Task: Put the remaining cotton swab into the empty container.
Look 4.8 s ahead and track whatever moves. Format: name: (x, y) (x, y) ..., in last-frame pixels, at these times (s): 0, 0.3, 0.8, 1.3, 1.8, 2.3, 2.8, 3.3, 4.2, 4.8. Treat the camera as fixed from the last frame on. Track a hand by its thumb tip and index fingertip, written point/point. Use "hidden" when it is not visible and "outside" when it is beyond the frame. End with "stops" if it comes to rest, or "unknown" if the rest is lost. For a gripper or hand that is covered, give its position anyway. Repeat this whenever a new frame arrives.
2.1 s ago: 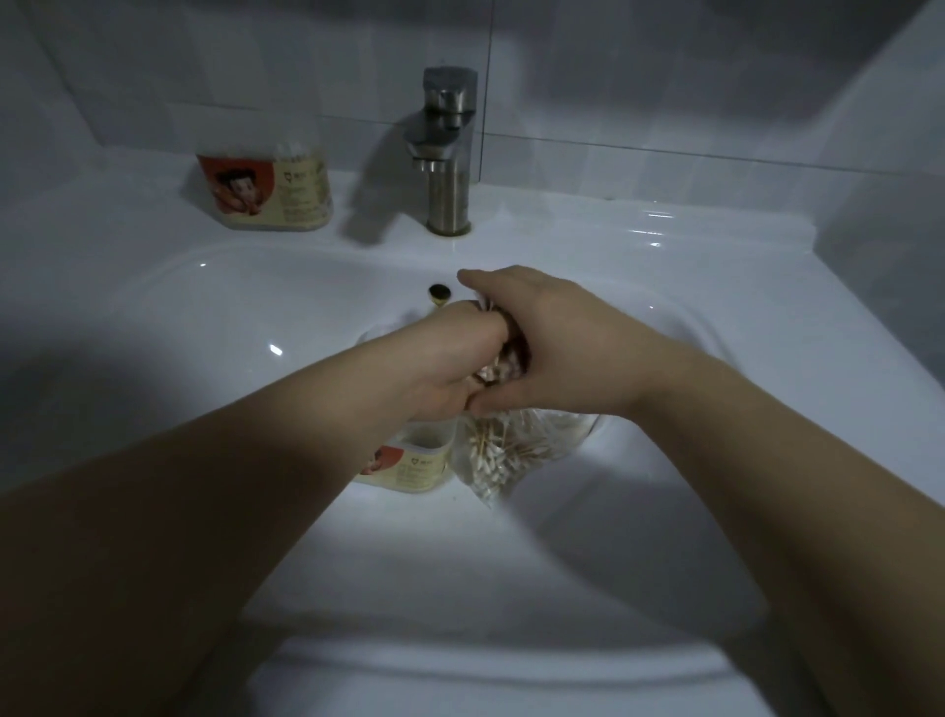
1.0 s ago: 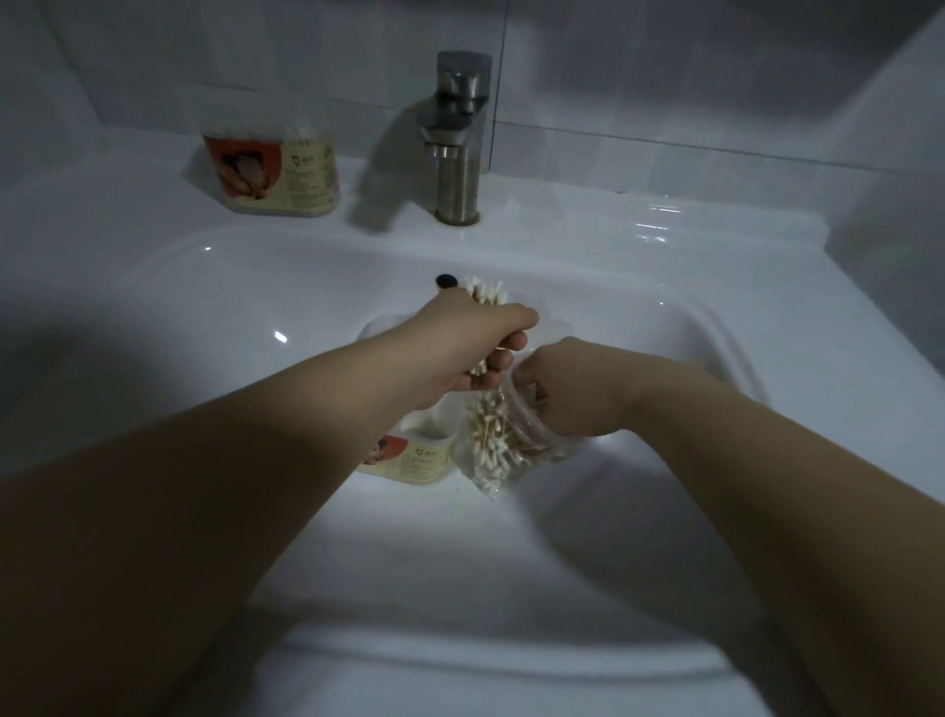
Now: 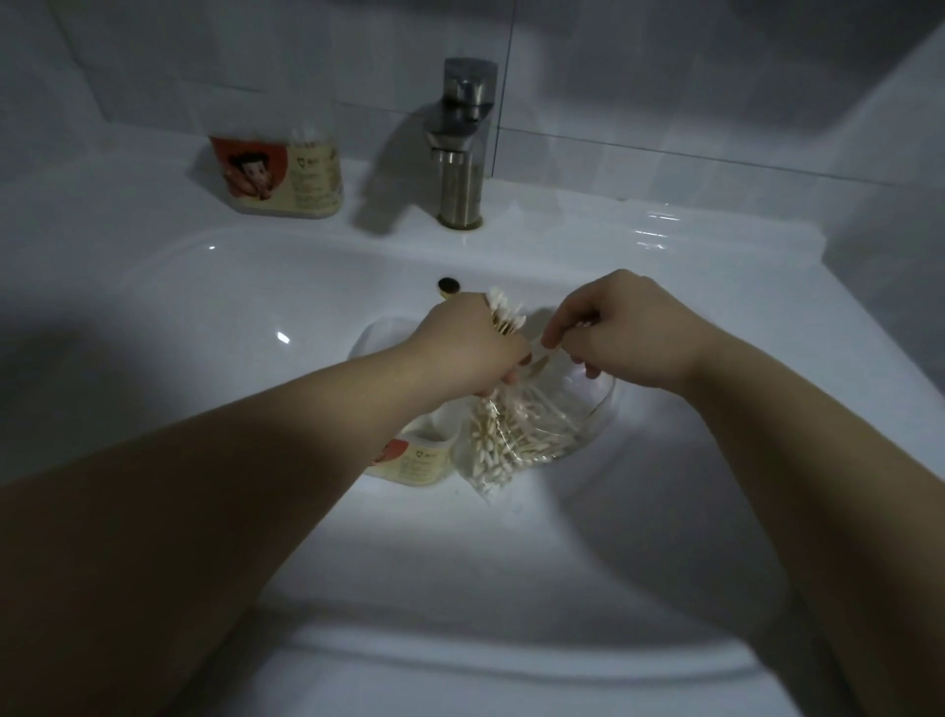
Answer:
bunch of cotton swabs: (501, 321) (506, 307) (507, 309) (493, 300) (486, 311) (498, 318) (508, 322) (495, 335) (490, 324) (517, 317)
clear plastic bag of cotton swabs: (529, 417) (526, 422) (526, 422) (526, 422) (504, 428) (509, 429) (515, 421) (506, 428) (516, 417) (525, 419)
left hand: (522, 340)/(522, 350) (551, 324)/(556, 330) (545, 308)/(545, 331) (536, 282)/(522, 315) (520, 309)/(500, 347) (529, 332)/(505, 366) (514, 353)/(493, 348) (491, 373)/(483, 370) (484, 359)/(477, 362) (572, 356)/(525, 359)
right hand: (577, 334)/(544, 346) (567, 315)/(548, 314) (552, 285)/(522, 289) (559, 393)/(559, 407) (527, 402)/(523, 402) (537, 406)/(547, 413) (541, 373)/(548, 394) (537, 383)/(513, 388) (562, 332)/(550, 350) (576, 320)/(560, 335)

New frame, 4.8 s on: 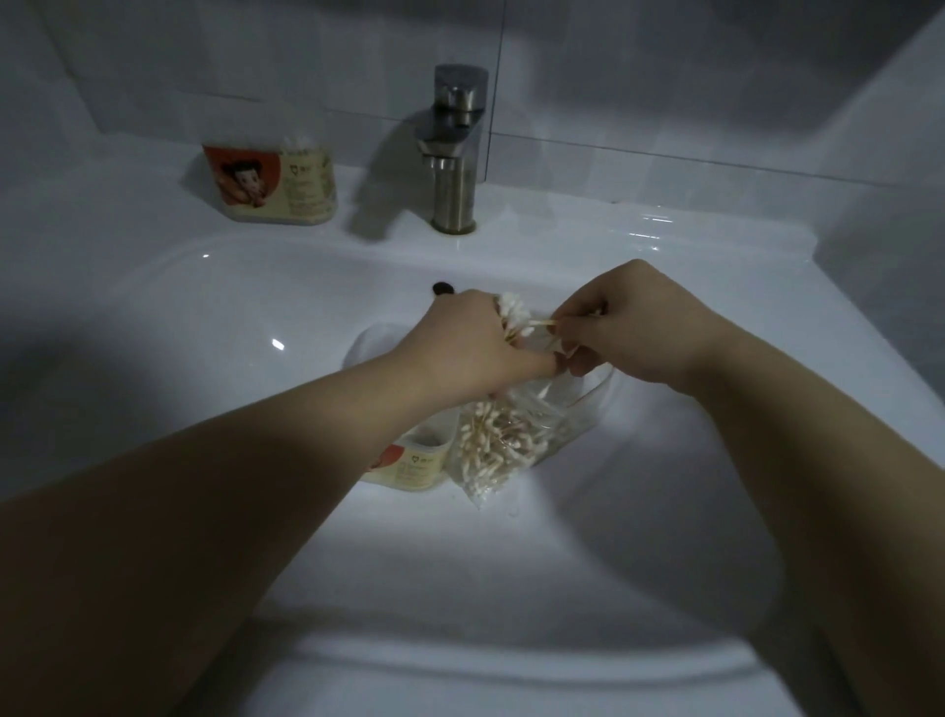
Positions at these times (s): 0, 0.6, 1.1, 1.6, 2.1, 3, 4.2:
bunch of cotton swabs: (511, 321) (515, 318) (515, 316) (483, 298) (459, 302) (486, 300) (502, 305)
left hand: (567, 359)/(519, 362) (523, 335)/(507, 362) (544, 336)/(522, 352) (513, 334)/(507, 329) (519, 297)/(486, 284) (544, 303)/(544, 311) (543, 344)/(516, 329)
right hand: (570, 323)/(554, 338) (576, 325)/(565, 341) (574, 317)/(566, 332) (578, 323)/(569, 331) (571, 318)/(563, 325) (559, 318)/(542, 318) (578, 295)/(565, 303)

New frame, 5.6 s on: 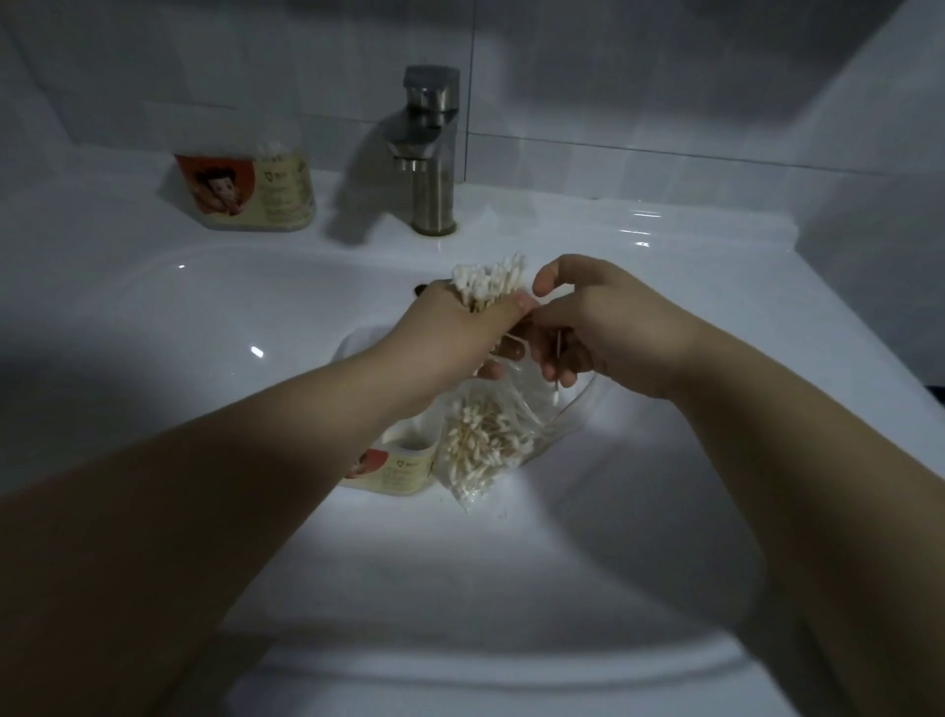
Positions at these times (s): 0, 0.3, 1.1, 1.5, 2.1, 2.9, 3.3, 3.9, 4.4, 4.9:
bunch of cotton swabs: (486, 300) (479, 303) (486, 310) (488, 319) (483, 320) (451, 305) (465, 309) (478, 312) (485, 319) (475, 337)
clear plastic bag of cotton swabs: (505, 423) (505, 423) (505, 423) (505, 423) (505, 423) (505, 423) (505, 423) (505, 423) (486, 433) (484, 427)
left hand: (523, 288)/(532, 311) (515, 294)/(520, 313) (522, 290)/(539, 310) (530, 302)/(537, 316) (522, 310)/(543, 310) (497, 284)/(484, 308) (505, 291)/(490, 315) (516, 309)/(502, 338) (507, 336)/(489, 352) (481, 370)/(465, 364)
right hand: (539, 320)/(538, 300) (546, 289)/(552, 278) (540, 265)/(525, 312) (526, 292)/(493, 284) (466, 390)/(472, 239) (530, 274)/(548, 306) (546, 391)/(542, 409) (502, 394)/(535, 404) (529, 371)/(541, 389) (539, 356)/(542, 375)

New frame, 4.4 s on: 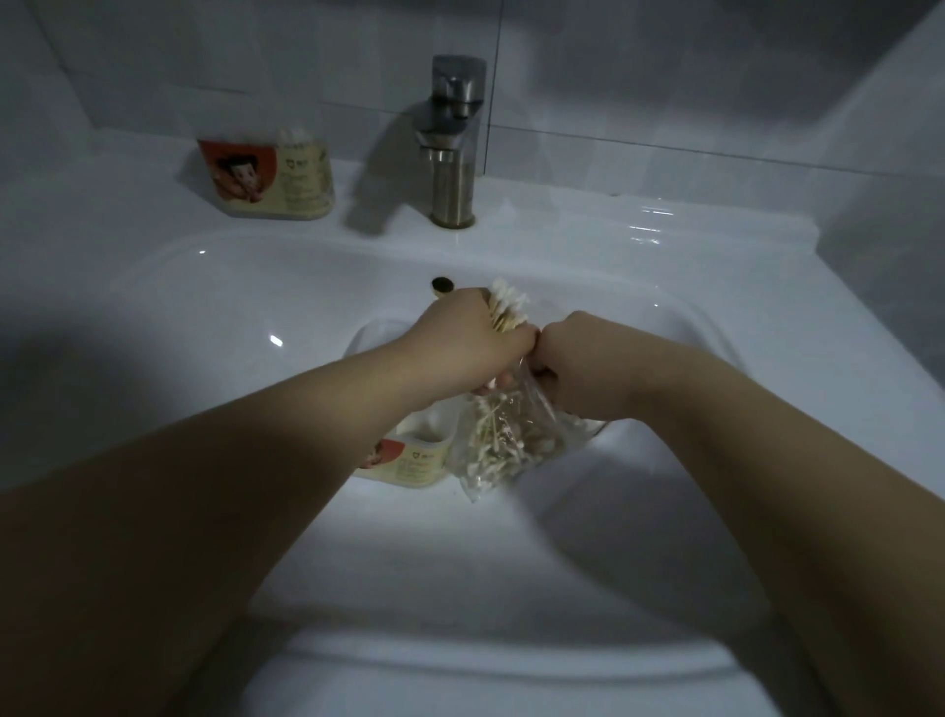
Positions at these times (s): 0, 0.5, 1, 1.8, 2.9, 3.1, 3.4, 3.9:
bunch of cotton swabs: (505, 313) (493, 330) (489, 326) (492, 292) (486, 290) (474, 279) (471, 262) (454, 252)
clear plastic bag of cotton swabs: (515, 426) (511, 420) (515, 414) (528, 401) (533, 396) (533, 399) stops
left hand: (526, 331)/(509, 346) (498, 364)/(482, 358) (501, 350)/(478, 354) (543, 292)/(507, 322) (529, 312)/(505, 312) (516, 290)/(503, 285) (510, 271)/(518, 258) (485, 251)/(497, 239)
right hand: (546, 367)/(559, 385) (557, 352)/(560, 371) (556, 319)/(566, 346) (586, 286)/(610, 318) (600, 289)/(614, 321) (596, 305)/(610, 337) (584, 322)/(606, 350) (585, 318)/(602, 347)

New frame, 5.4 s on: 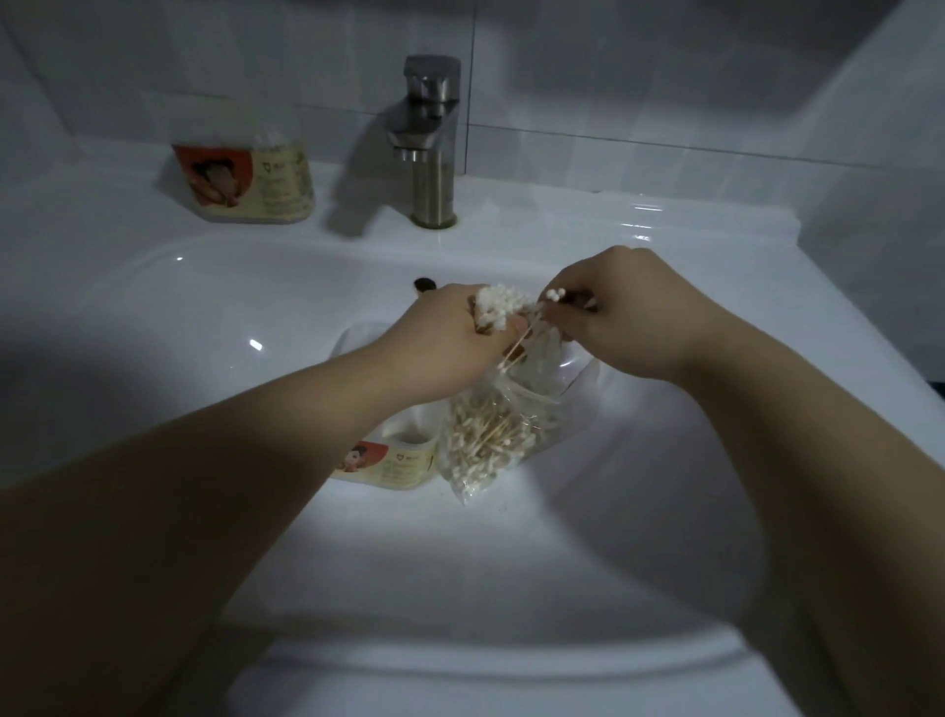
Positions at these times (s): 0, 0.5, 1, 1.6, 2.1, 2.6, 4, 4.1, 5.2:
bunch of cotton swabs: (496, 315) (497, 303) (495, 303) (465, 274) (474, 287) (474, 289) (479, 289) (462, 276) (469, 282)
left hand: (519, 316)/(498, 344) (527, 288)/(537, 309) (522, 298)/(529, 329) (499, 261)/(488, 296) (530, 281)/(532, 292) (515, 278)/(521, 297) (524, 287)/(518, 298) (502, 250)/(501, 271) (508, 262)/(510, 289)
right hand: (547, 297)/(556, 316) (545, 274)/(555, 300) (538, 281)/(542, 313) (549, 278)/(544, 292) (524, 290)/(516, 302) (536, 281)/(531, 297) (528, 280)/(512, 234) (506, 288)/(505, 237) (485, 326)/(520, 341)

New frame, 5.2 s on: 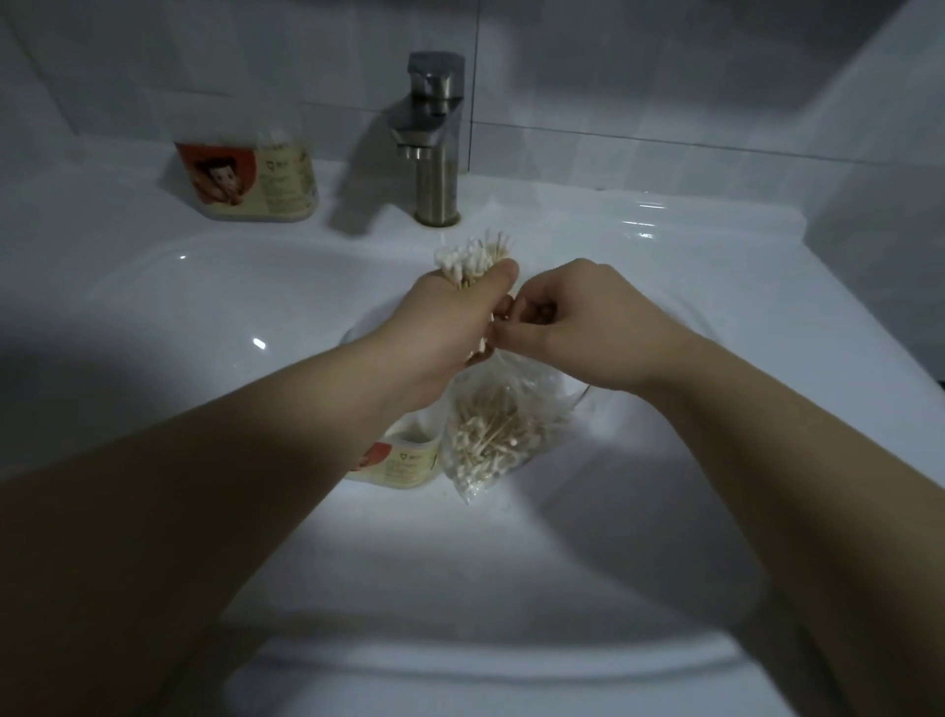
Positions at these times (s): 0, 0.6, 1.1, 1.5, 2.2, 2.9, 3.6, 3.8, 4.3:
bunch of cotton swabs: (472, 281) (479, 294) (477, 293) (456, 289) (480, 308) (485, 323) (490, 300) (489, 302) (502, 299)
left hand: (512, 261)/(514, 288) (522, 289)/(536, 294) (524, 284)/(525, 295) (500, 269)/(489, 286) (523, 290)/(517, 312) (498, 335)/(480, 354) (519, 302)/(519, 312) (532, 283)/(540, 292) (528, 307)/(535, 316)
right hand: (489, 326)/(524, 341) (462, 383)/(474, 228) (466, 351)/(473, 261) (552, 340)/(541, 367) (525, 395)/(538, 414) (533, 331)/(536, 347) (573, 295)/(553, 293) (559, 287)/(547, 285) (560, 267)/(550, 262)

